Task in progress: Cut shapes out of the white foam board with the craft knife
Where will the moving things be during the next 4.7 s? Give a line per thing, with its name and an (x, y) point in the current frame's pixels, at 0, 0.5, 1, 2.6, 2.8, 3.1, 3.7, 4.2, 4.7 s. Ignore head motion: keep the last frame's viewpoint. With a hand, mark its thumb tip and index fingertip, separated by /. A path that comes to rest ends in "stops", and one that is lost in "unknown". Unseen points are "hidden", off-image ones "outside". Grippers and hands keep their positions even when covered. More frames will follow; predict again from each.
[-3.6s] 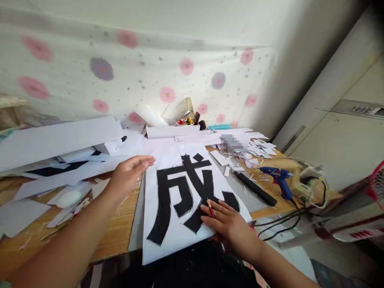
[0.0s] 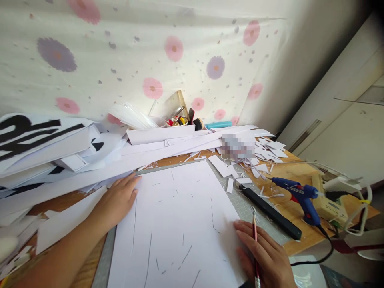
white foam board with traced lines: (174, 228) (173, 232) (171, 246) (164, 212) (168, 223) (171, 230) (181, 218) stops
red pen: (256, 250) (253, 261) (259, 268) (215, 147) stops
black craft knife: (270, 212) (270, 212) (270, 212) (254, 196) (255, 199) (262, 217) (243, 224) (253, 233) (259, 242)
left hand: (136, 188)/(139, 177) (140, 184)/(139, 176) (119, 170)/(117, 166) (130, 188)/(124, 171) (132, 190)/(127, 177) (132, 190)/(131, 180) (123, 171)/(120, 164) (139, 217)/(147, 211) (156, 240)/(157, 238)
right hand: (243, 247)/(236, 235) outside/(234, 255) outside/(240, 269) (263, 204)/(253, 192) (265, 208)/(254, 190) (265, 208)/(252, 191) (239, 265)/(228, 225) (255, 233)/(247, 208) (262, 232)/(257, 216)

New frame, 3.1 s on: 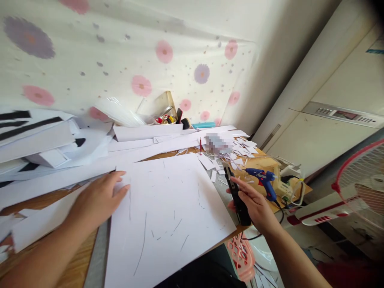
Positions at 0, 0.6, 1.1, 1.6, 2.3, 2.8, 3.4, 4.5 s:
white foam board with traced lines: (163, 214) (173, 202) stops
black craft knife: (237, 197) (224, 204) (231, 209) (235, 214) (252, 216) (270, 219) (256, 231) (231, 189)
left hand: (124, 183)/(122, 174) (114, 165)/(110, 158) (144, 191)/(148, 190) (161, 204)/(161, 203) (221, 192)/(218, 195) (240, 180)/(238, 186) (205, 240)/(209, 210) (205, 251)/(218, 224)
right hand: (239, 190)/(231, 178) (220, 236)/(212, 206) (232, 208)/(226, 191) (236, 206)/(234, 196) (246, 210)/(245, 198) (256, 210)/(247, 197) (233, 234)/(233, 209) (225, 188)/(219, 181)

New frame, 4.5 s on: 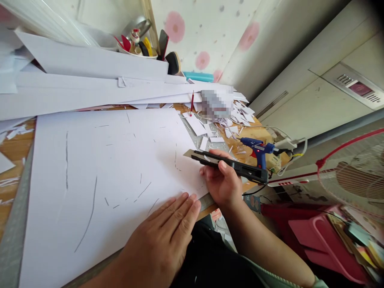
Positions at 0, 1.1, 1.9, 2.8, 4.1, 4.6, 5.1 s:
black craft knife: (229, 166) (229, 188) (224, 193) (231, 195) (244, 175) (245, 170) (246, 171)
left hand: (183, 231)/(204, 206) (192, 233)/(207, 213) (191, 232)/(201, 219) (190, 232)/(200, 218) stops
right hand: (219, 162)/(211, 152) (199, 192)/(198, 176) (194, 193)/(186, 181) (201, 199)/(191, 186) (224, 193)/(209, 183) (229, 190)/(214, 182) (225, 192)/(215, 178)

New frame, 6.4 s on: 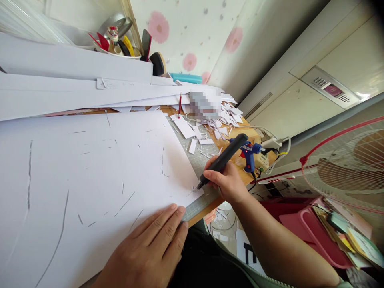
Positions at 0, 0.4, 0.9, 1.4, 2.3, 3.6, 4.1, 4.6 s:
black craft knife: (223, 160) (223, 164) (223, 162) (223, 159) (206, 147) (188, 130) (183, 122) (212, 102)
right hand: (203, 171)/(206, 171) (202, 175)/(205, 175) (202, 173)/(205, 175) (204, 169)/(207, 170) (195, 165)/(198, 159) (185, 150)/(185, 143) (180, 141)/(181, 135) (190, 110)/(198, 112)

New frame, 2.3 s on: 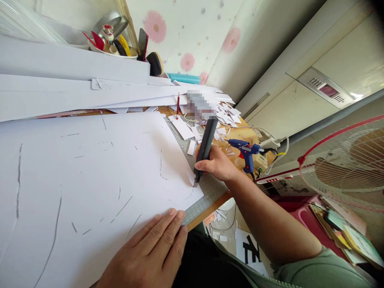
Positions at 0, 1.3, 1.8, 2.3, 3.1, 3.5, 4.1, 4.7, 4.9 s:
black craft knife: (205, 149) (186, 131) (182, 124) (210, 103) (214, 155) (214, 157) (215, 157) (220, 154) (218, 155)
right hand: (194, 167)/(197, 160) (184, 152)/(184, 145) (178, 143)/(179, 137) (189, 111)/(197, 113) (188, 154)/(198, 161) (184, 155)/(198, 163) (189, 154)/(201, 162) (199, 151)/(207, 158) (195, 152)/(204, 158)

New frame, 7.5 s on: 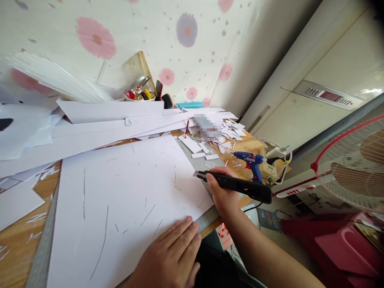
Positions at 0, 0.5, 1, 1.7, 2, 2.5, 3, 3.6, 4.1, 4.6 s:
black craft knife: (235, 185) (226, 195) (219, 207) (218, 206) (217, 208) (219, 209) (225, 210) (229, 208) (234, 207) hidden
right hand: (207, 174)/(209, 171) (196, 195)/(195, 186) (188, 207)/(184, 199) (187, 208)/(183, 201) (187, 210)/(182, 203) (189, 213)/(184, 204) (195, 215)/(190, 205) (201, 213)/(195, 208) (208, 214)/(198, 208) unknown

